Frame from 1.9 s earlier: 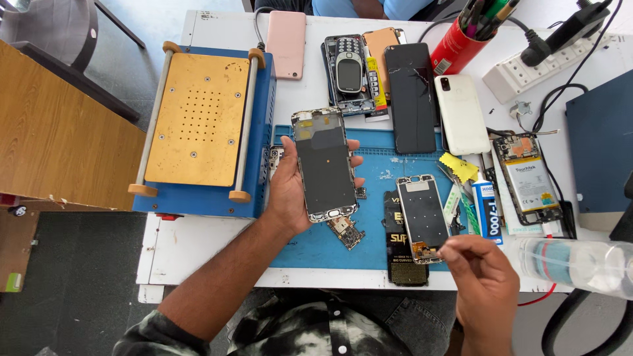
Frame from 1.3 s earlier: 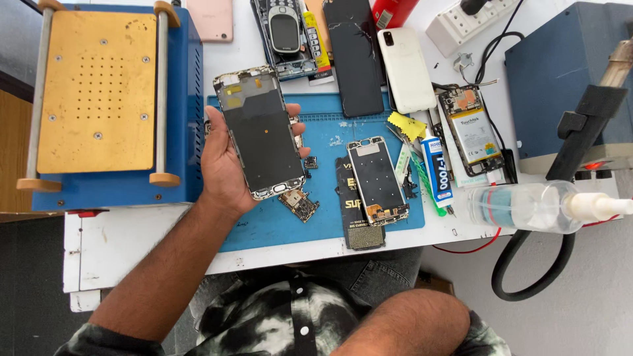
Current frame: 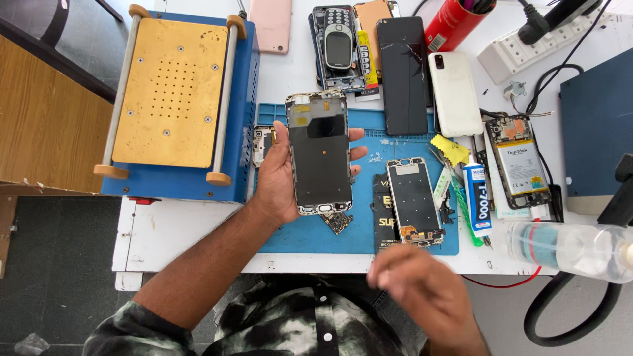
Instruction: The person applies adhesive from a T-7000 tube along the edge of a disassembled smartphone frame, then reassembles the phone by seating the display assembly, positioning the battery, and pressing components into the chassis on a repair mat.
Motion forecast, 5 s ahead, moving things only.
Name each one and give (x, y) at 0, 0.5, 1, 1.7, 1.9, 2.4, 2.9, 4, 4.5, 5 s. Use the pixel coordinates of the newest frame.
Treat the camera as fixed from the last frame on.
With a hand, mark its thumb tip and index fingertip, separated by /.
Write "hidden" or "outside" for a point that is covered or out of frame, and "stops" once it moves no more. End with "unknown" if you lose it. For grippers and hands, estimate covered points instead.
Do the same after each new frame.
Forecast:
smartphone mid-frame with orange flex cables: (319, 152) (327, 166) (301, 139) (312, 152) (315, 155) (318, 158) (324, 164) (347, 206) stops
white-edged phone display assembly: (414, 202) (414, 202) (414, 202) (409, 202) (406, 202) (449, 203) (482, 201) (460, 197) (443, 220) (447, 203)
left hand: (275, 122)/(343, 119) (286, 128)/(352, 131) (253, 115)/(321, 107) (269, 123)/(334, 119) (272, 124)/(337, 123) (273, 124)/(342, 126) (281, 128)/(348, 131) (321, 162)/(381, 168) (322, 160)/(376, 183) (319, 156)/(377, 175)
right hand: (393, 282)/(388, 279) (366, 202)/(365, 194) (458, 213)/(446, 226) (397, 214)/(435, 186) (389, 218)/(432, 184) (454, 206)/(449, 191) (539, 211)/(476, 173) (487, 200)/(489, 162) (478, 206)/(428, 208) (420, 230)/(449, 158)

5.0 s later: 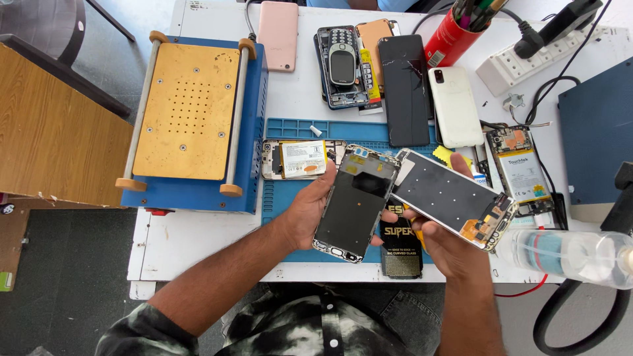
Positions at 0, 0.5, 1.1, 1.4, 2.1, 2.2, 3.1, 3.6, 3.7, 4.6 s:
smartphone mid-frame with orange flex cables: (356, 204) (354, 193) (360, 196) (363, 198) (364, 198) (364, 198) (360, 201) (354, 203) (371, 205) (389, 210)
white-edged phone display assembly: (453, 199) (486, 209) (408, 201) (400, 202) (391, 200) (390, 200) (367, 195) (358, 196) (373, 199) (390, 208)
left hand: (329, 158)/(384, 176) (327, 163)/(373, 159) (336, 178)/(364, 142) (343, 187)/(361, 142) (354, 203)/(359, 142) (354, 205)/(359, 143) (358, 217)/(356, 144) (345, 191)/(342, 142) (351, 197)/(348, 149) (355, 200)/(356, 195)
right hand: (427, 227)/(453, 158) (491, 231)/(479, 173) (401, 217)/(407, 179) (391, 219)/(404, 177) (385, 219)/(395, 181) (383, 220)/(394, 181) (346, 228)/(373, 177) (370, 235)/(369, 204) (390, 231)/(387, 207) (404, 221)/(413, 214)

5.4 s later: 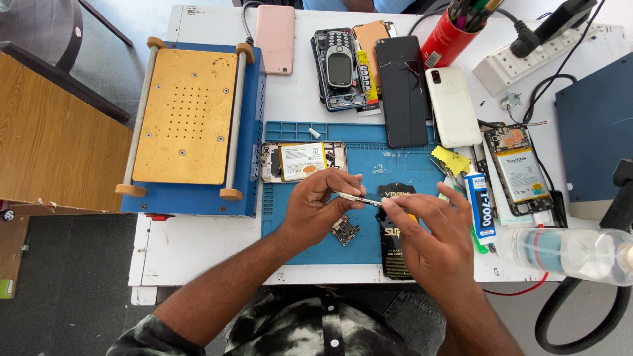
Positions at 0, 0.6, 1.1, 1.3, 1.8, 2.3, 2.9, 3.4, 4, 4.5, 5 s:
smartphone mid-frame with orange flex cables: (376, 204) (368, 204) (377, 173) (371, 164) (387, 187) (390, 196) (392, 186) (349, 162) (310, 146) (313, 154) (312, 176)
small phone motherboard: (343, 229) (343, 229) (343, 229) (343, 229) (343, 229) (343, 229) (343, 229) (343, 229) (343, 229) (343, 229) (315, 261)
left hand: (359, 204)/(355, 197) (364, 205)/(359, 201) (333, 162)/(331, 162) (323, 158)/(329, 156) (338, 171)/(352, 169) (342, 165)/(361, 162) (336, 162)/(348, 138) (341, 184)/(341, 137) (307, 167)/(309, 125) (307, 176)/(310, 136) (306, 197)/(308, 156)
right hand: (406, 221)/(386, 202) (405, 228)/(383, 199) (471, 223)/(468, 226) (484, 220)/(463, 231) (454, 188)/(452, 175) (455, 182)/(441, 177) (450, 204)/(437, 194) (404, 215)/(391, 199) outside (342, 240)/(349, 228) (326, 266)/(331, 259)

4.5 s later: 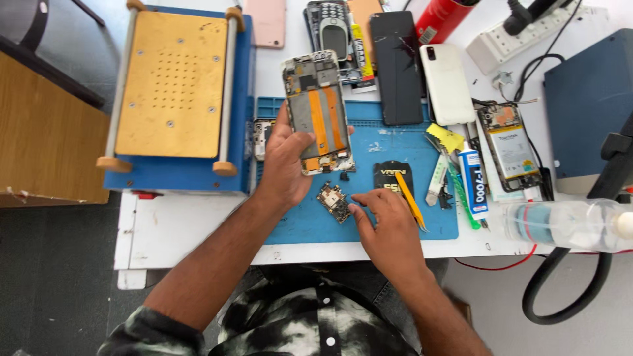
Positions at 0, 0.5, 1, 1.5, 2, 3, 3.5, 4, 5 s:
smartphone mid-frame with orange flex cables: (318, 114) (318, 137) (318, 161) (319, 226) (329, 234) (324, 213) (321, 211) (319, 209) (315, 208)
small phone motherboard: (334, 202) (321, 229) (317, 256) (357, 263) (352, 163) (327, 169) (326, 171) (323, 172) (317, 175)
left hand: (313, 136)/(315, 95) (312, 160)/(313, 116) (323, 162)/(320, 136) (324, 217)/(304, 172) (328, 227)/(304, 185) (314, 196)/(309, 183) (307, 191)/(305, 181) (308, 191)/(305, 186) (297, 187)/(301, 170)
right hand: (349, 206)/(355, 194) (330, 236)/(336, 227) (329, 257)/(331, 255) (370, 253)/(378, 247) (365, 163)/(363, 155) (345, 166)/(339, 163) (345, 166)/(340, 163) (341, 166)/(338, 164) (337, 170)/(331, 168)

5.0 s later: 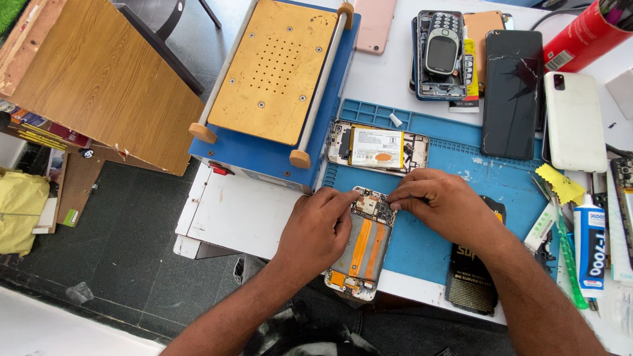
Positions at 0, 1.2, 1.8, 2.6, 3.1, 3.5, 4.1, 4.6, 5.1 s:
smartphone mid-frame with orange flex cables: (362, 244) (365, 245) (367, 246) (369, 248) (371, 247) (364, 242) (344, 226) (343, 216) (342, 214)
small phone motherboard: (373, 206) (374, 206) (375, 208) (376, 208) (376, 208) (368, 204) (350, 188) (349, 178) (349, 177)
left hand: (347, 214)/(355, 195) (366, 227)/(357, 203) (370, 233)/(359, 204) (375, 231)/(369, 204) (368, 243)/(366, 213) (375, 270)/(362, 212) (349, 246)/(342, 196) (348, 236)/(342, 187) (347, 236)/(342, 186)
right hand: (398, 205)/(391, 201) (392, 216)/(389, 195) (389, 225)/(384, 193) (393, 233)/(386, 209) (419, 218)/(395, 210) (448, 210)/(428, 194) (358, 232)/(363, 204) (354, 221)/(360, 198) (359, 223)/(362, 199)

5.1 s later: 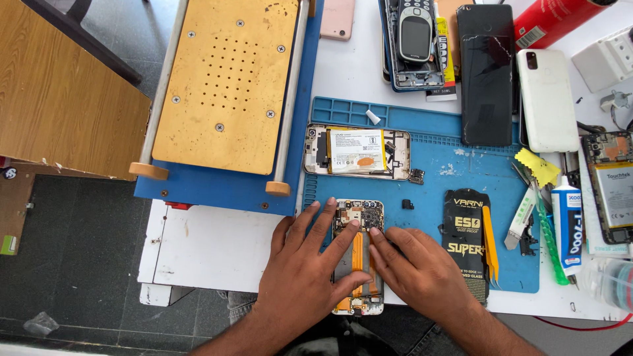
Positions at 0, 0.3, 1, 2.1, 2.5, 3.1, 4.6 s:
smartphone mid-frame with orange flex cables: (358, 257) (357, 260) (351, 268) (348, 278) (351, 292) (346, 294) (357, 311)
white phone battery with yellow edges: (356, 150) (356, 150) (356, 150) (356, 150) (365, 150) (365, 151) (450, 239)
left hand: (366, 279)/(352, 225) (365, 282)/(350, 227) (361, 289)/(337, 228) (359, 294)/(332, 234) (348, 292)/(333, 249) (326, 284)/(316, 247) (334, 301)/(335, 283)
right hand: (373, 258)/(374, 234) (371, 257)/(371, 238) (362, 264)/(359, 240) (366, 260)/(364, 242) (385, 175)/(384, 158) (352, 190)/(354, 145) (458, 258)/(464, 232)

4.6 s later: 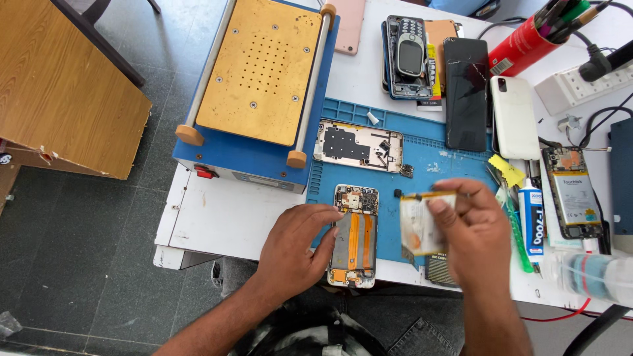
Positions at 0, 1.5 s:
white phone battery with yellow edges: (428, 223) (364, 240)
left hand: (335, 233)/(338, 217) (337, 224)/(332, 198)
right hand: (432, 201)/(437, 183) (378, 251)/(383, 216)

